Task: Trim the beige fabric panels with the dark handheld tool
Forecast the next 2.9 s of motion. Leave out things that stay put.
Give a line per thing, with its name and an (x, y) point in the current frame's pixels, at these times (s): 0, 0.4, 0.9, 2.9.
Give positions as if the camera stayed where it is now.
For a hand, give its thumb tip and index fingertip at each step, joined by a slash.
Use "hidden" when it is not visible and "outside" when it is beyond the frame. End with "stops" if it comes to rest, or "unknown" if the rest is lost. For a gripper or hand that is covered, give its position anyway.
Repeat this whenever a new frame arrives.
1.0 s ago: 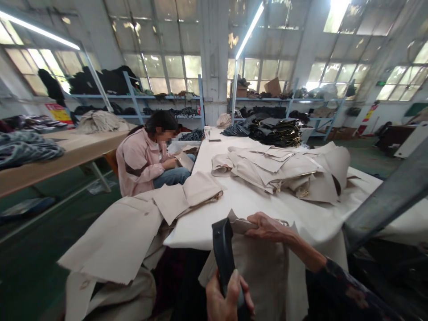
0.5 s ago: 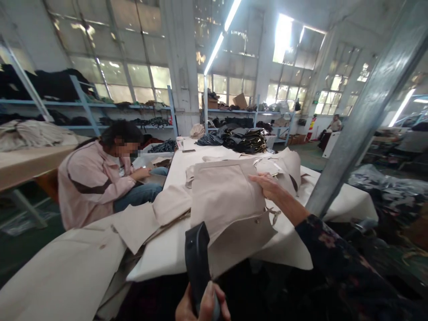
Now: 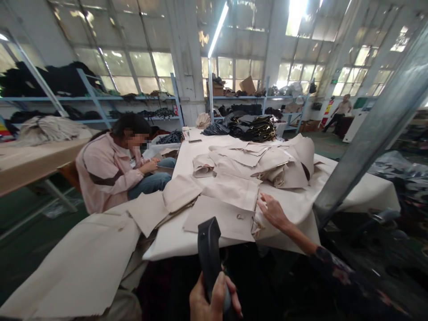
dark handheld thread trimmer: (218, 264) (222, 266) (242, 245) (219, 307)
beige garment with gold zipper: (224, 210) (224, 209) (223, 208) (196, 237)
right hand: (256, 202)/(255, 196) (261, 233)/(252, 219) (249, 212)/(247, 218) (234, 229)/(243, 241)

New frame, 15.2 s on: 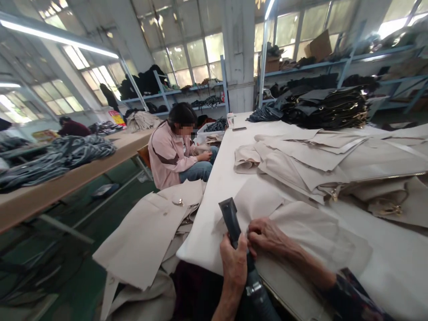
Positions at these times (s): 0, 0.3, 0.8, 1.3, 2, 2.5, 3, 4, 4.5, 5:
dark handheld thread trimmer: (238, 241) (240, 238) (241, 259) (258, 273) (229, 269) (243, 255) (233, 282) (239, 264) (241, 256) (245, 262)
beige garment with gold zipper: (294, 239) (297, 245) (296, 255) (298, 250) (287, 247) (285, 245) (285, 252) (281, 247) (284, 244) (282, 247)
left hand: (243, 229)/(244, 238) (246, 227)/(247, 236) (254, 253)/(254, 266) (268, 259)/(273, 285) (236, 272)/(240, 294) (249, 257)/(254, 286) (244, 290)/(244, 304) unknown
right hand: (254, 236)/(259, 243) (255, 229)/(262, 234) (274, 227)/(266, 223) (280, 238)/(272, 240) (261, 219)/(263, 225) (262, 220)/(260, 226) (263, 224)/(260, 227) (261, 223)/(259, 226) stops

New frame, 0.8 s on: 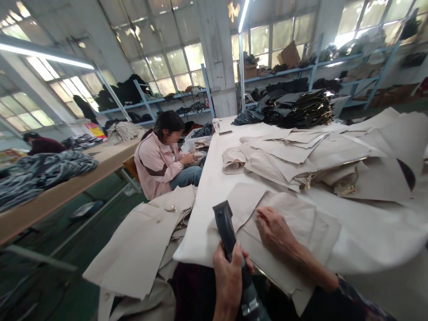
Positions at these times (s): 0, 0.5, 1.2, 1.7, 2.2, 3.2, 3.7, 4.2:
dark handheld thread trimmer: (231, 245) (244, 253) (220, 254) (232, 241) (224, 264) (229, 249) (231, 243) (234, 248)
beige garment with gold zipper: (278, 236) (279, 232) (270, 231) (268, 229) (268, 235) (265, 232) (267, 228) (265, 231)
left hand: (241, 238)/(242, 250) (251, 239)/(258, 261) (226, 254)/(232, 274) (236, 241)/(243, 265) (233, 267)/(236, 282) unknown
right hand: (259, 216)/(252, 213) (264, 225)/(258, 228) (248, 211)/(250, 216) (247, 211)/(247, 217) (248, 214)/(247, 217) (247, 214)/(246, 217) stops

